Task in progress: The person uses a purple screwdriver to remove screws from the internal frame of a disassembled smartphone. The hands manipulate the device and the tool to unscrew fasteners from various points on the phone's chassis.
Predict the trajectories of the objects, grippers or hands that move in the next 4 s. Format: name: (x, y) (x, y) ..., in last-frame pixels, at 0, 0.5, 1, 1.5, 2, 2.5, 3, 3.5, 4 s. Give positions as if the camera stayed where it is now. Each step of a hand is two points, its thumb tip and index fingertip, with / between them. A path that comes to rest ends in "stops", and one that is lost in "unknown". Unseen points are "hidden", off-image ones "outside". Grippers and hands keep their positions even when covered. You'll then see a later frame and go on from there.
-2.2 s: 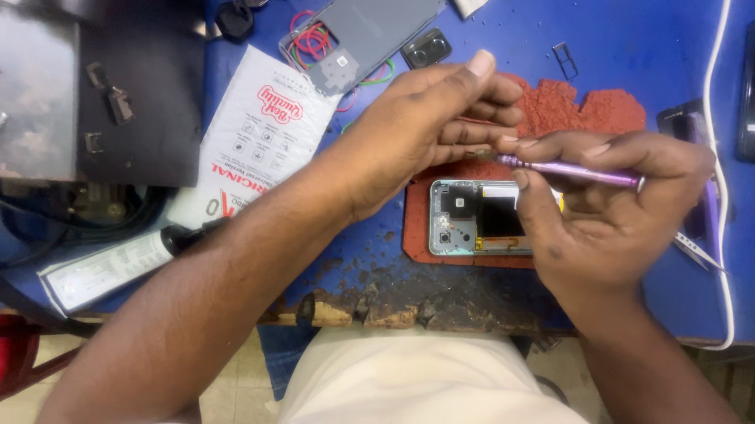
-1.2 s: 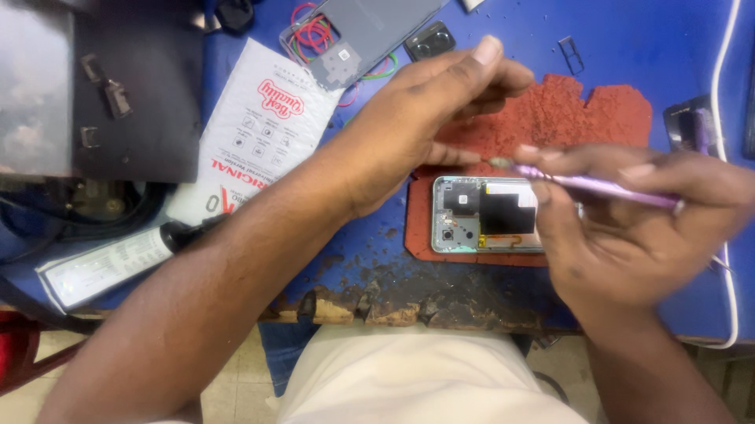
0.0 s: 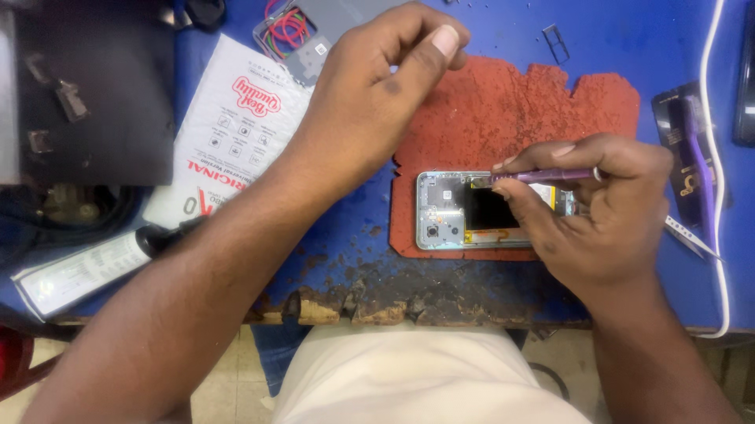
purple screwdriver: (537, 177) (532, 175) (545, 151) (544, 150) (544, 151) (521, 179) (515, 190) hidden hidden
left hand: (452, 35)/(461, 47) (450, 35)/(462, 50) (458, 55)/(463, 44) (456, 59)/(464, 39) (456, 62)/(463, 43) (445, 81)/(448, 78) (413, 175)/(422, 176) (435, 158)/(434, 164) (435, 173)/(437, 160)
right hand: (507, 179)/(575, 150) (503, 180)/(561, 150) (525, 149)/(576, 116) (525, 146)/(575, 122) (526, 144)/(577, 121) (488, 194)/(509, 185) (476, 197)/(505, 172) (492, 221)/(508, 201) (486, 216)/(501, 191)

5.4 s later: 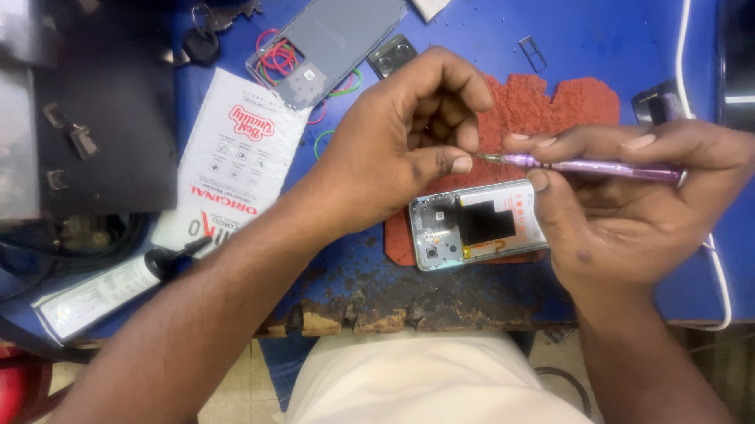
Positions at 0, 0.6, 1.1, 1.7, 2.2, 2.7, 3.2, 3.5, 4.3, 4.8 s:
purple screwdriver: (582, 167) (567, 174) (685, 177) (582, 186) (566, 180) (560, 175) (556, 165) (607, 59) (608, 98) (597, 151)
opened smartphone: (491, 223) (491, 223) (493, 216) (450, 203) (451, 205) (448, 208) (446, 207) (446, 208) stops
left hand: (471, 159)/(478, 110) (469, 164)/(483, 115) (480, 267)/(484, 183) (439, 253)/(452, 166) (441, 255)/(449, 170) (445, 259)/(457, 166) (443, 256)/(452, 171) (448, 259)/(454, 167) (478, 169)/(474, 125) (484, 173)/(476, 159)
right hand: (554, 166)/(627, 155) (535, 161)/(625, 151) (635, 169)/(643, 166) (560, 187)/(597, 172) (536, 177)/(572, 149) (526, 181)/(561, 157) (522, 175)/(556, 149) (575, 74)/(628, 29) (583, 104)/(662, 65) (571, 154)/(654, 134)

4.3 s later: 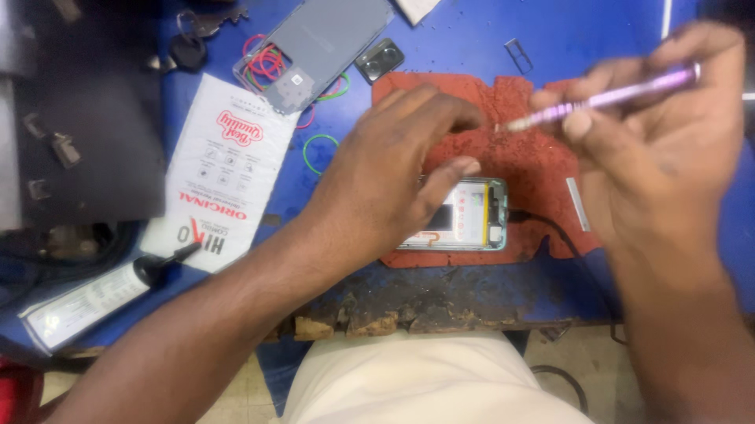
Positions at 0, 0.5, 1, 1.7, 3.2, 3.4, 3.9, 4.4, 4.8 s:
purple screwdriver: (602, 100) (592, 153) (578, 185) (572, 212) (563, 190) (599, 70) (493, 11) (584, 133) (601, 153)
left hand: (475, 172)/(469, 129) (481, 177)/(472, 163) (472, 188)/(469, 170) (455, 261)/(469, 172) (459, 264)/(462, 173) (469, 250)/(463, 172) (380, 133)/(396, 111) (476, 157)/(473, 142) (477, 161)/(469, 157)
right hand: (578, 106)/(655, 67) (566, 156)/(648, 136) (536, 180)/(629, 159) (551, 213)/(594, 194) (529, 203)/(558, 164) (559, 82)/(624, 42) (473, 26)/(489, 1) (559, 133)/(647, 106) (576, 157)/(658, 144)

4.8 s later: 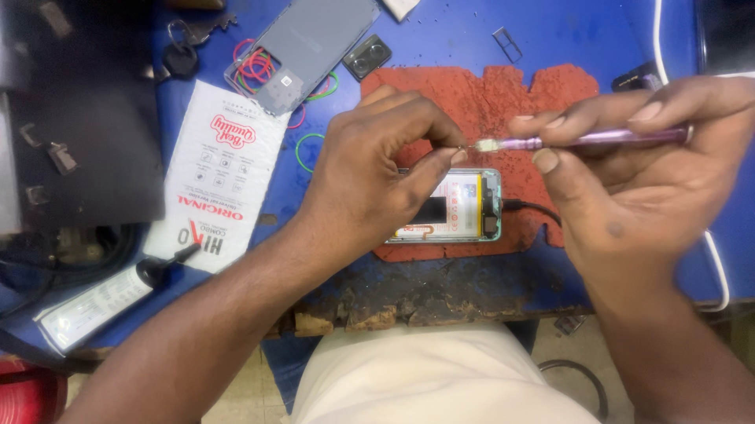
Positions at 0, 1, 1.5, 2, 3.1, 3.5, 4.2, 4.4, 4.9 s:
purple screwdriver: (583, 140) (571, 153) (562, 210) (555, 206) (548, 210) (619, 87) (467, 0) (541, 14) (573, 142)
left hand: (456, 155)/(447, 151) (466, 173)/(461, 152) (446, 252)/(458, 156) (446, 254)/(460, 159) (446, 255)/(460, 162) (462, 261)/(458, 162) (453, 195)/(441, 148) (448, 159)/(434, 127) (475, 177)/(470, 156)
right hand: (557, 145)/(639, 127) (548, 154)/(614, 138) (545, 212)/(585, 194) (527, 220)/(557, 199) (511, 217)/(541, 196) (577, 94)/(627, 50) outside (518, 20)/outside (552, 147)/(628, 115)

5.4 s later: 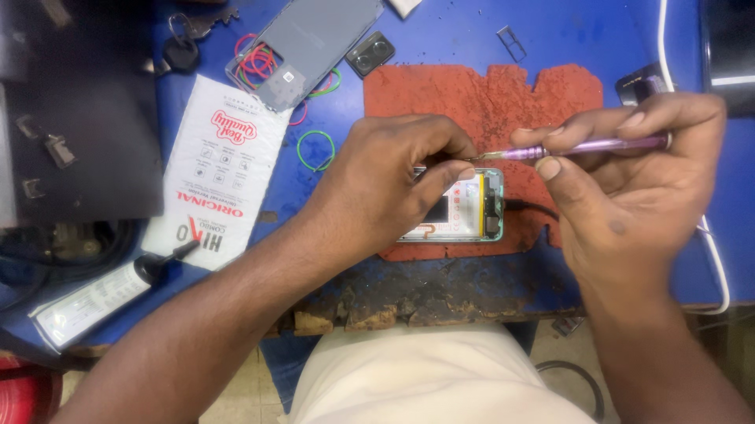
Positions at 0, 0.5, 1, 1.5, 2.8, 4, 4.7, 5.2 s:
purple screwdriver: (576, 147) (606, 162) (554, 233) (551, 234) (561, 230) (545, 240) (561, 213) (442, 115)
opened smartphone: (434, 207) (434, 207) (419, 197) (417, 199) (417, 199) (418, 199) (416, 202) (406, 200)
left hand: (471, 174)/(464, 160) (457, 180)/(453, 166) (445, 216)/(441, 210) (446, 217)/(441, 211) (444, 219)/(444, 211) (443, 214)/(442, 211) (429, 211)/(466, 193) (435, 207)/(457, 199)
right hand: (549, 146)/(625, 132) (574, 157)/(658, 141) (525, 237)/(578, 212) (523, 237)/(581, 213) (542, 239)/(579, 212) (519, 252)/(532, 241) (500, 244)/(511, 228) (511, 168)/(513, 153)

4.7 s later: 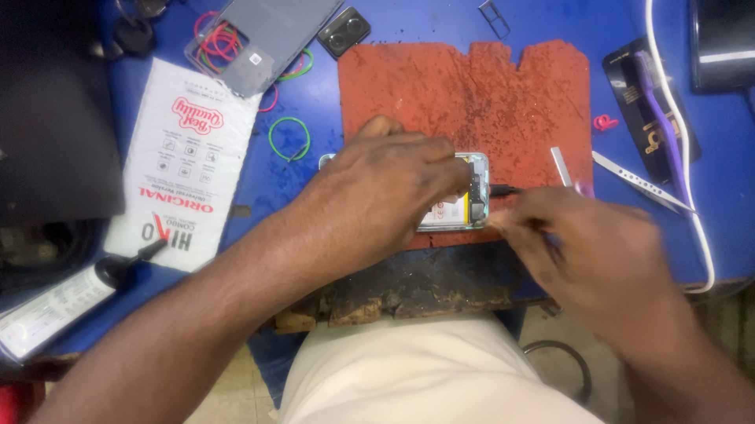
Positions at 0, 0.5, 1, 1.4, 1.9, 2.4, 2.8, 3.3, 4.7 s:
purple screwdriver: (554, 200) (431, 100) (525, 53) (545, 222) (518, 222) (494, 227) hidden hidden (550, 212)
opened smartphone: (406, 192) (396, 190) (396, 188) (393, 178) (393, 176) (391, 177) (399, 179) stops
left hand: (420, 202)/(457, 182) (425, 196)/(448, 187) (429, 218)/(444, 206) (435, 214)/(461, 194) (427, 220)/(451, 196) (430, 221)/(449, 192) (414, 220)/(427, 204) (412, 212)/(422, 202) (459, 237)/(468, 186)
right hand: (493, 233)/(504, 216) (504, 154)/(505, 139) (515, 90)/(538, 21) (524, 230)/(557, 198) (503, 230)/(527, 216) (482, 232)/(506, 228) (487, 249)/(498, 241) (484, 245)/(500, 228) (519, 208)/(576, 192)

